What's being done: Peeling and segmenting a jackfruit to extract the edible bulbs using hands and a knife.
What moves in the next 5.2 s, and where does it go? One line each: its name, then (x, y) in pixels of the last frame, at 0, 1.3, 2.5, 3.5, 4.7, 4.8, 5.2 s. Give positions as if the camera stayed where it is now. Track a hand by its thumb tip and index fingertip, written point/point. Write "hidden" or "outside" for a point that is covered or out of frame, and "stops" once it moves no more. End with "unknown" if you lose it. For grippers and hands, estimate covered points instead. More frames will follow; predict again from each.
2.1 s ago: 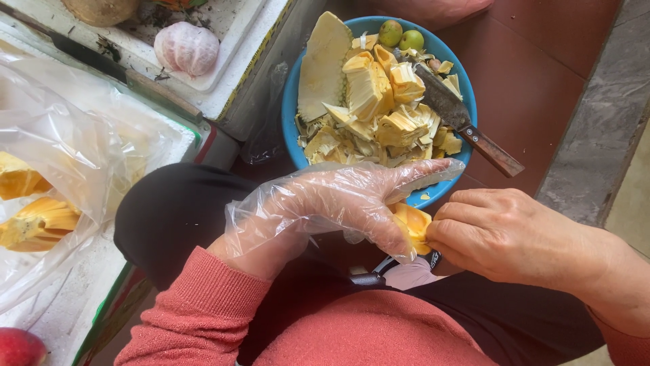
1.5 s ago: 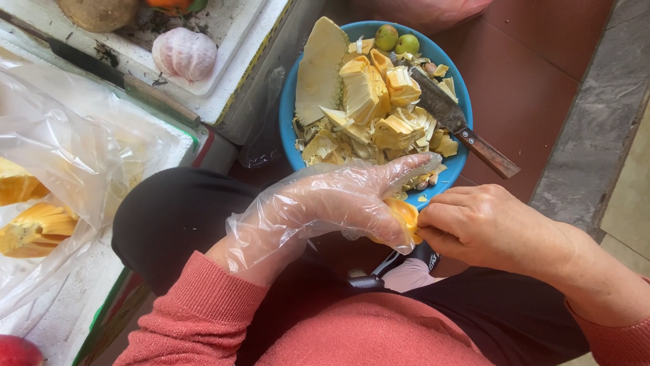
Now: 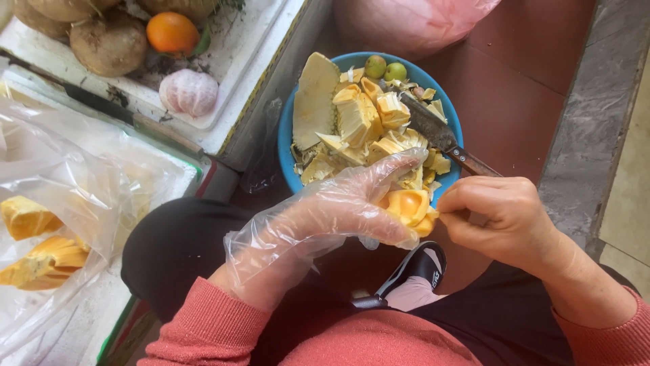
yellow jackfruit segment: (409, 210) (380, 144) (382, 158) (374, 154) (367, 143) stops
left hand: (409, 238)/(429, 158) (360, 118)/(384, 102) (377, 146)/(389, 107) (360, 138)/(378, 112) (350, 128)/(370, 103) stops
right hand: (446, 208)/(447, 217) (409, 154)/(412, 146) (402, 161)/(410, 164) (431, 149)/(426, 149) (387, 148)/(387, 138) (384, 148)/(387, 139) (380, 152)/(390, 148)

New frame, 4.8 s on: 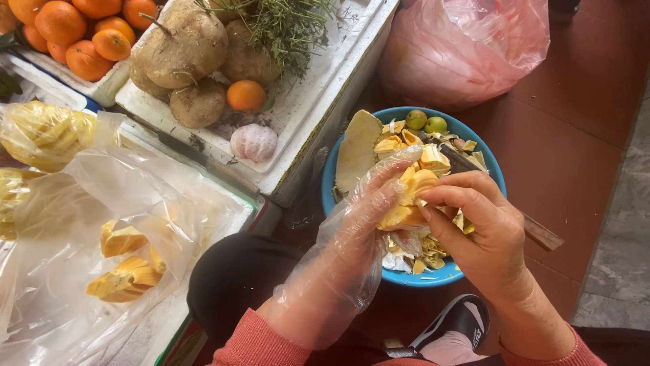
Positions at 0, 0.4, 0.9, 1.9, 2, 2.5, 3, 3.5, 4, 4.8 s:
yellow jackfruit segment: (407, 200) (406, 199) (408, 198) (375, 194) (377, 198) (377, 202) (381, 204) (383, 202) (384, 197) (395, 203)
left hand: (394, 188)/(412, 164) (392, 188)/(411, 163) (398, 190)/(410, 162) (347, 165)/(397, 165) (352, 164)/(393, 171) (350, 173)/(411, 169) (356, 175)/(412, 169) (361, 178)/(408, 169) (357, 175)/(401, 166) (375, 186)/(411, 172)
right hand: (424, 205)/(427, 197) (420, 208)/(429, 205) (421, 210)/(430, 207) (460, 211)/(461, 202) (430, 238)/(422, 214) (433, 220)/(433, 213) (427, 213)/(426, 210) (427, 215)/(425, 213) (429, 226)/(425, 223) (424, 226)/(431, 225)

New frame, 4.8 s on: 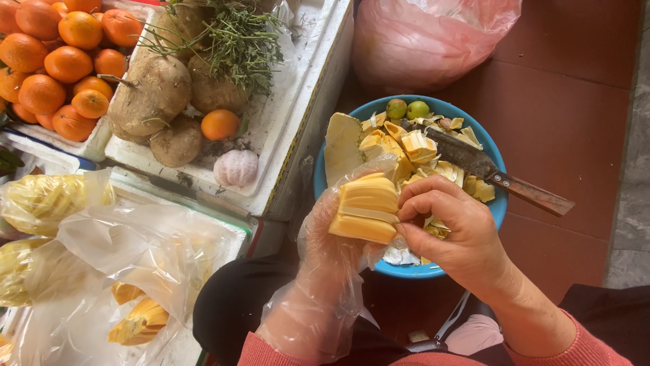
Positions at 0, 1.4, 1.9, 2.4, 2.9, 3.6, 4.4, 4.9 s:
yellow jackfruit segment: (366, 208) (353, 175) (355, 173) (356, 173) (358, 175) (355, 176) (348, 175) (360, 177)
left hand: (339, 197)/(378, 173) (328, 176)/(333, 142) (331, 180)/(326, 142) (332, 181)/(323, 144) (336, 181)/(319, 142) (326, 163)/(355, 154) (321, 161)/(351, 155) (347, 170)/(342, 145)
right hand: (401, 225)/(405, 224) (366, 195)/(366, 191) (367, 195)/(370, 189) (371, 197)/(376, 197) (374, 203)/(378, 198) (403, 206)/(408, 200) (406, 211)/(402, 189) (381, 191)/(375, 191)

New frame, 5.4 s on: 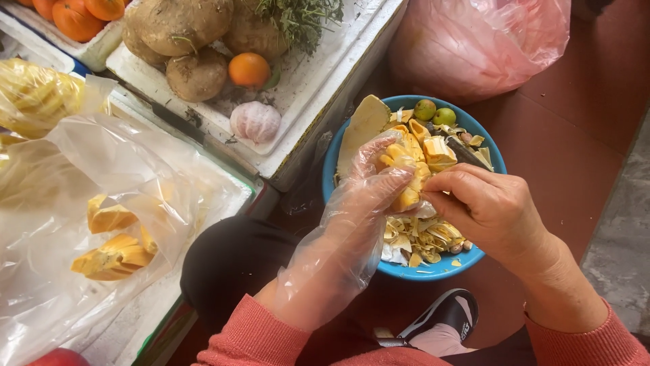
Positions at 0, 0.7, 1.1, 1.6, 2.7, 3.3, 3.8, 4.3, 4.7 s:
yellow jackfruit segment: (404, 173) (395, 164) (390, 164) (386, 168) (392, 159) (390, 158) (385, 158) (386, 158) (392, 159)
left hand: (408, 169)/(400, 136) (410, 176)/(375, 135) (404, 175)/(370, 137) (362, 145)/(385, 131) (389, 160)/(368, 129) (398, 165)/(364, 129) (394, 166)/(357, 133) (400, 167)/(362, 135) (415, 174)/(371, 136)
right hand: (426, 190)/(432, 190) (432, 186)/(428, 192) (438, 185)/(430, 193) (476, 187)/(472, 187) (421, 184)/(421, 180) (423, 185)/(423, 180) (412, 187)/(413, 185) (416, 188)/(417, 183) (426, 186)/(423, 191)

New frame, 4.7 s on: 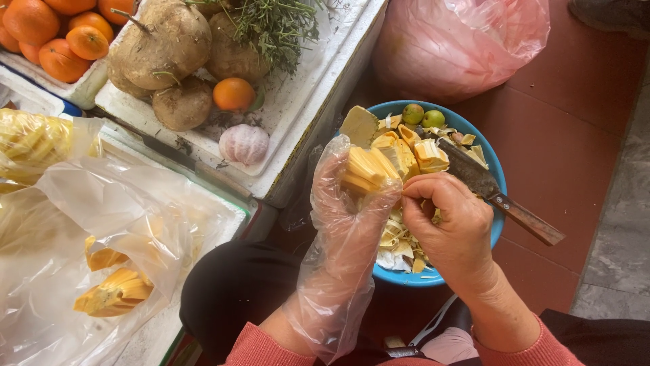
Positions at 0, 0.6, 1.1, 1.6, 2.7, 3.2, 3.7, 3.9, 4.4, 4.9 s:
yellow jackfruit segment: (373, 172) (378, 177) (374, 174) (393, 182) (372, 177) (368, 174) (368, 174) (369, 174) (365, 171) (363, 170)
left hand: (394, 187)/(349, 152) (355, 171)/(355, 145) (354, 174)/(353, 143) (412, 207)/(370, 148) (344, 156)/(352, 136) (337, 153)/(351, 137) (333, 152)/(359, 154) (342, 149)/(351, 150) (341, 153)/(331, 151) (345, 154)/(330, 151)
right hand: (411, 195)/(408, 200) (436, 192)/(434, 201) (431, 199)/(426, 193) (407, 200)/(404, 197) (401, 205)/(406, 190) (427, 198)/(427, 203) (415, 194)/(410, 190) (382, 204)/(397, 153) (387, 193)/(395, 191) (393, 188)/(396, 190)

